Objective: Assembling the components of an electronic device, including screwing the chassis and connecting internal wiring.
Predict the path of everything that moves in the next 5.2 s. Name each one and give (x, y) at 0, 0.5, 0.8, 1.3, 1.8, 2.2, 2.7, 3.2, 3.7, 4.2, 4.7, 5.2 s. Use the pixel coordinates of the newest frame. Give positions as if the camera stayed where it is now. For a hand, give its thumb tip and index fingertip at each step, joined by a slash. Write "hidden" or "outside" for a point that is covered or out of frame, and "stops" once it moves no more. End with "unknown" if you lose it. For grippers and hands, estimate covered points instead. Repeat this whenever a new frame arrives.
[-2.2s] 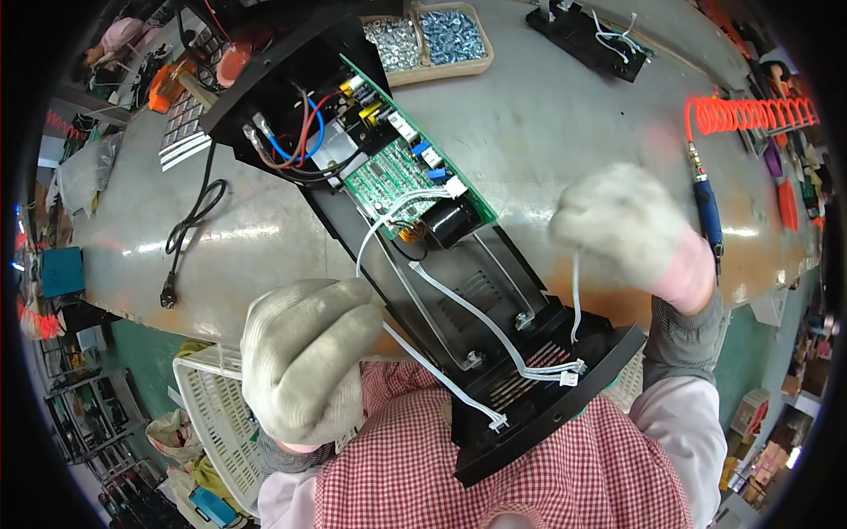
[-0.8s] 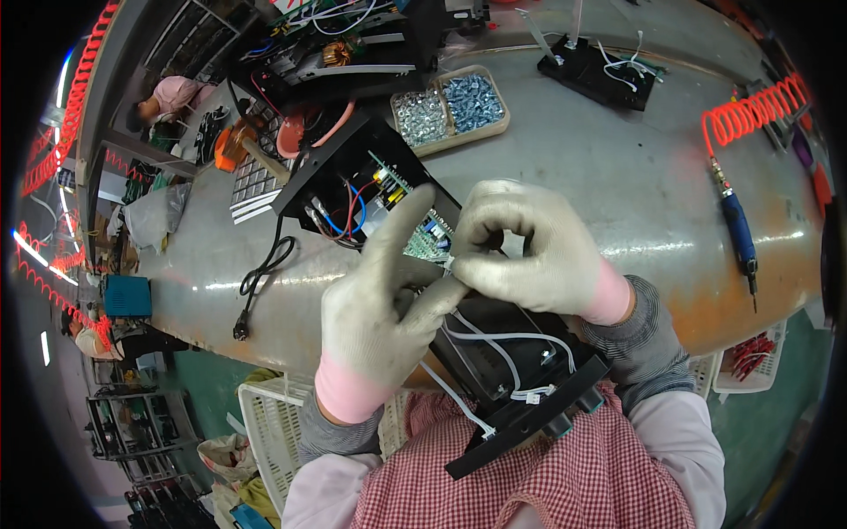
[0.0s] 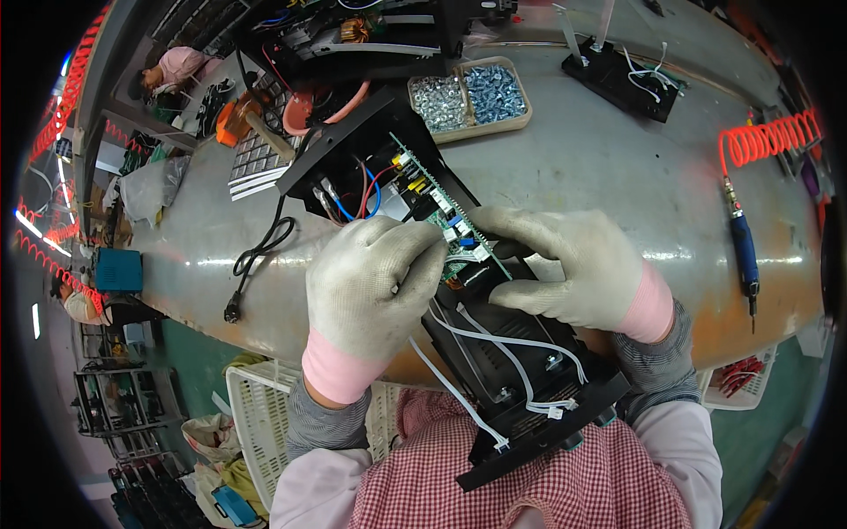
wide white ribbon cable: (508, 354) (508, 354) (508, 354) (508, 354) (529, 381) (540, 422) (413, 349) (385, 393) (414, 385) (417, 358) (434, 344) (441, 342)
left hand: (431, 251)/(430, 236) (436, 246)/(439, 234) (443, 246)/(442, 236) (438, 232)/(462, 200) (493, 373)/(512, 352) (502, 411)/(517, 392) (327, 261)/(323, 225) (397, 291)/(398, 265) (421, 282)/(423, 224) (420, 243)/(414, 221) (411, 227)/(413, 210) (421, 226)/(420, 211)
right hand: (502, 292)/(482, 215) (500, 288)/(479, 218) (502, 286)/(479, 221) (503, 285)/(484, 227) (506, 288)/(485, 216) (503, 283)/(479, 225) (503, 283)/(482, 223) (507, 258)/(469, 200) (496, 231)/(478, 211) (500, 251)/(482, 191) (501, 292)/(469, 210) (500, 289)/(470, 213)

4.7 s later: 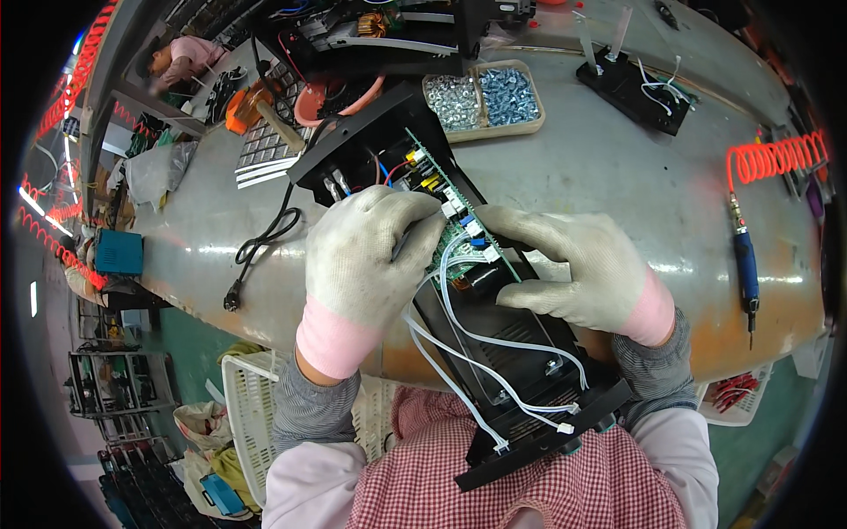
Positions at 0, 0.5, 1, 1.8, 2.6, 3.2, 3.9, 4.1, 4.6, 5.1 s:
black device chassis with circuit board: (457, 278) (460, 275) (462, 274) (471, 262) (510, 251) (303, 296) (203, 243) (201, 245) (202, 236) (197, 237)
wide white ribbon cable: (437, 343) (444, 342) (449, 331) (451, 274) hidden hidden hidden hidden hidden hidden
left hand: (422, 224)/(425, 207) (431, 223)/(432, 208) (439, 201)/(463, 179) (335, 324)/(328, 311) (532, 297)/(536, 300) (211, 349)/(231, 342) (211, 327)/(201, 319) (242, 291)/(203, 334) (216, 290)/(183, 317) (288, 256)/(271, 249)
right hand: (508, 294)/(481, 210) (508, 291)/(482, 213) (507, 289)/(480, 211) (596, 357)/(594, 328) (568, 372)/(618, 320) (551, 345)/(558, 288) (542, 346)/(542, 312) (539, 348)/(537, 315) (536, 350)/(529, 320) (494, 305)/(481, 279)

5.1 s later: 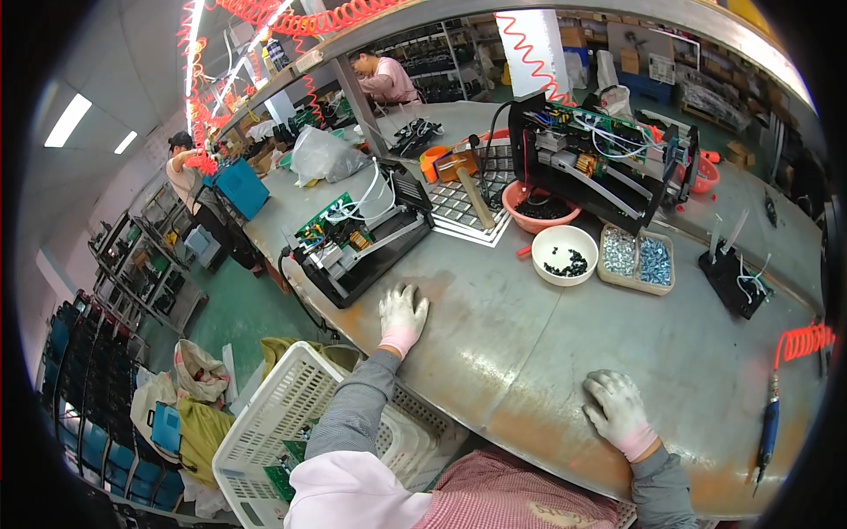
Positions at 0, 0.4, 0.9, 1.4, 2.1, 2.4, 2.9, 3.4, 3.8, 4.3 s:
black panel with metal brackets and white wires: (733, 282) (733, 282) (733, 282) (733, 282) (725, 279) (733, 296) (702, 331) (702, 332) (704, 334) (709, 331)
left hand: (426, 302)/(412, 287) (421, 302)/(410, 290) (417, 302)/(406, 291) (403, 296)/(395, 283) (404, 302)/(394, 289) (413, 298)/(404, 286) (457, 326)/(453, 292) unknown
right hand: (590, 409)/(590, 385) (589, 412)/(589, 391) (587, 415)/(587, 392) (578, 411)/(579, 386) (741, 306)/(731, 302) (736, 347)/(733, 335) (719, 372)/(713, 360) (718, 373)/(713, 359) (717, 373)/(711, 359) (723, 376)/(716, 366)

